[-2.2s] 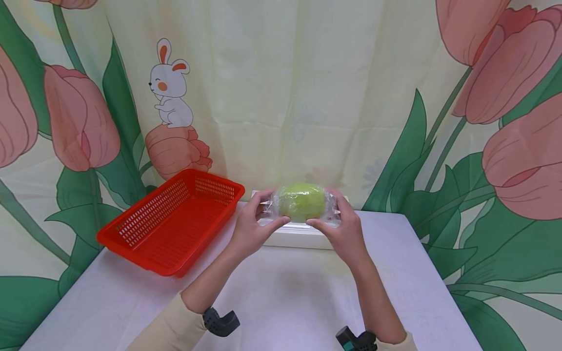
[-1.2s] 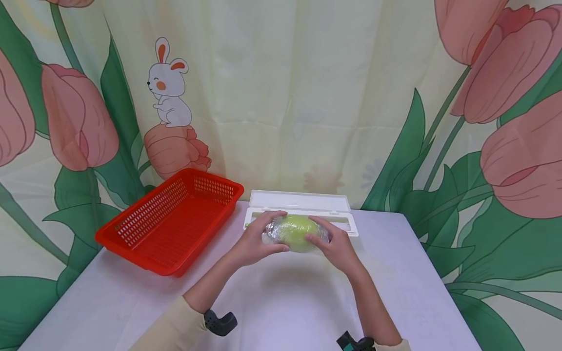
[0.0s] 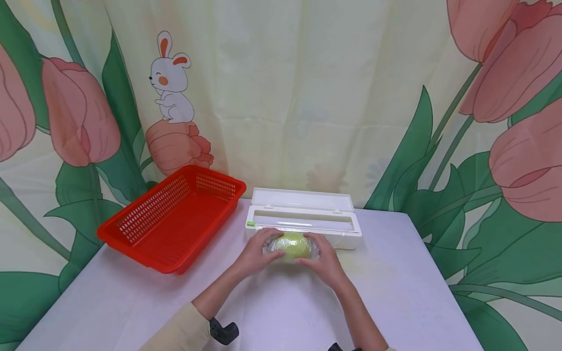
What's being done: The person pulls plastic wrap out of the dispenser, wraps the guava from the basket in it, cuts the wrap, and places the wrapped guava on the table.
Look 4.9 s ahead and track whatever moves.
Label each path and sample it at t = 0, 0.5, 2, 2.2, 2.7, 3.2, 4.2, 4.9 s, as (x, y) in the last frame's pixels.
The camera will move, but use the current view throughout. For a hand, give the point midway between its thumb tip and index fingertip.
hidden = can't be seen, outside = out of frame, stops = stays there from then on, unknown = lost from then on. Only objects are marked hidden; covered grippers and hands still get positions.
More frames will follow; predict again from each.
small green cutter slider: (251, 224) (251, 224) (251, 224) (251, 224) (251, 224) (251, 224) (261, 225) (276, 225)
left hand: (287, 245) (286, 251) (264, 226) (260, 223) (257, 222) (255, 225) (258, 224) (265, 223)
right hand: (302, 247) (302, 248) (306, 237) (303, 237) (296, 230) (324, 224) (348, 227) (348, 227)

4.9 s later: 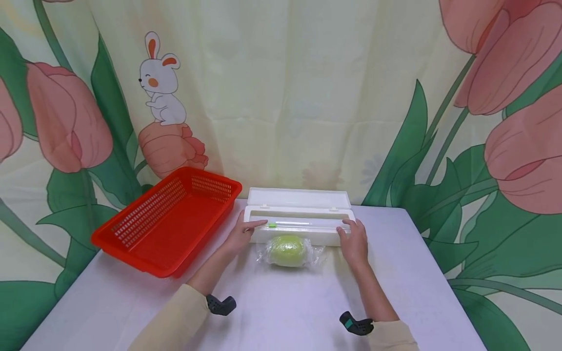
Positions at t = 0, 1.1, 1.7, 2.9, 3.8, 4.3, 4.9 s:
small green cutter slider: (272, 225) (272, 225) (271, 224) (343, 228) hidden hidden (351, 230)
left hand: (261, 223) (260, 227) (261, 227) (260, 227) (259, 226) (262, 229) (282, 246)
right hand: (345, 225) (284, 226) (273, 225) (350, 229) (346, 233) (338, 235) (302, 255)

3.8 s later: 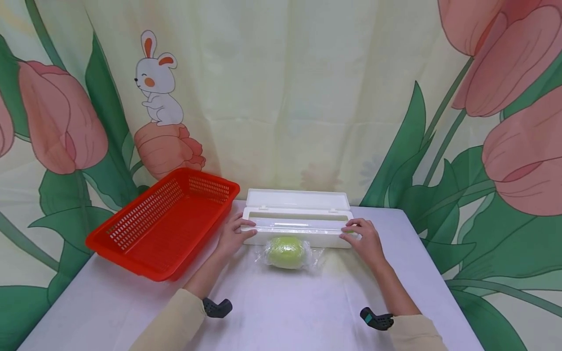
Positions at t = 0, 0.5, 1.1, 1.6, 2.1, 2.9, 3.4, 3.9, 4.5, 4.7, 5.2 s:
green guava in plastic wrap: (286, 253) (286, 253) (287, 257) (288, 257) (288, 263) (288, 262) (294, 246) (295, 241) (298, 241) (300, 238) (296, 240)
left hand: (257, 227) (261, 231) (280, 248) (280, 246) (285, 256) (286, 255) (279, 239) (279, 237) (280, 235) stops
right hand: (345, 234) (337, 236) (301, 257) (305, 253) (299, 257) (290, 259) (297, 248) (300, 244) (302, 243) (304, 239) (300, 242)

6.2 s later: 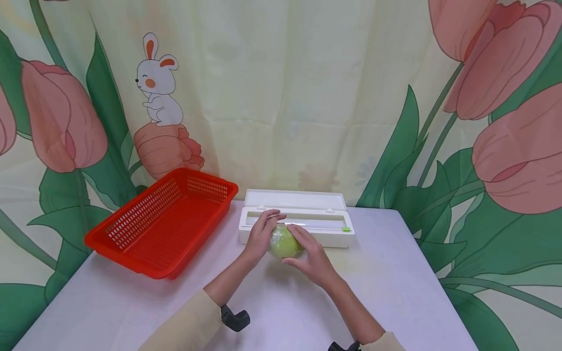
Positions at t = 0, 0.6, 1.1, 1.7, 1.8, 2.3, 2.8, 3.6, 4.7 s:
left hand: (282, 217) (279, 220) (291, 233) (280, 230) (280, 231) (285, 238) (294, 236) (289, 230) (290, 231)
right hand: (287, 246) (286, 246) (295, 242) (308, 238) (307, 239) (307, 236) (306, 232) (294, 240) (294, 249)

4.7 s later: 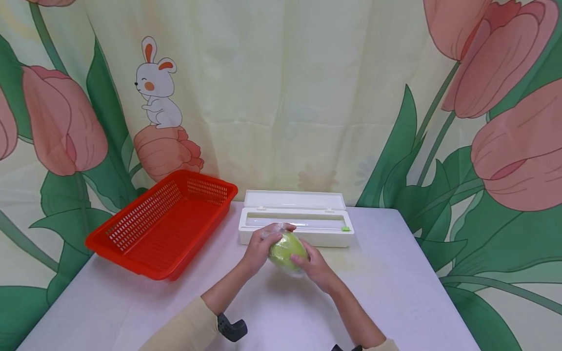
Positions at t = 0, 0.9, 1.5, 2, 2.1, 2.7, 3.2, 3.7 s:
left hand: (289, 231) (287, 227) (285, 228) (285, 226) (284, 229) (283, 247) (279, 248) unknown

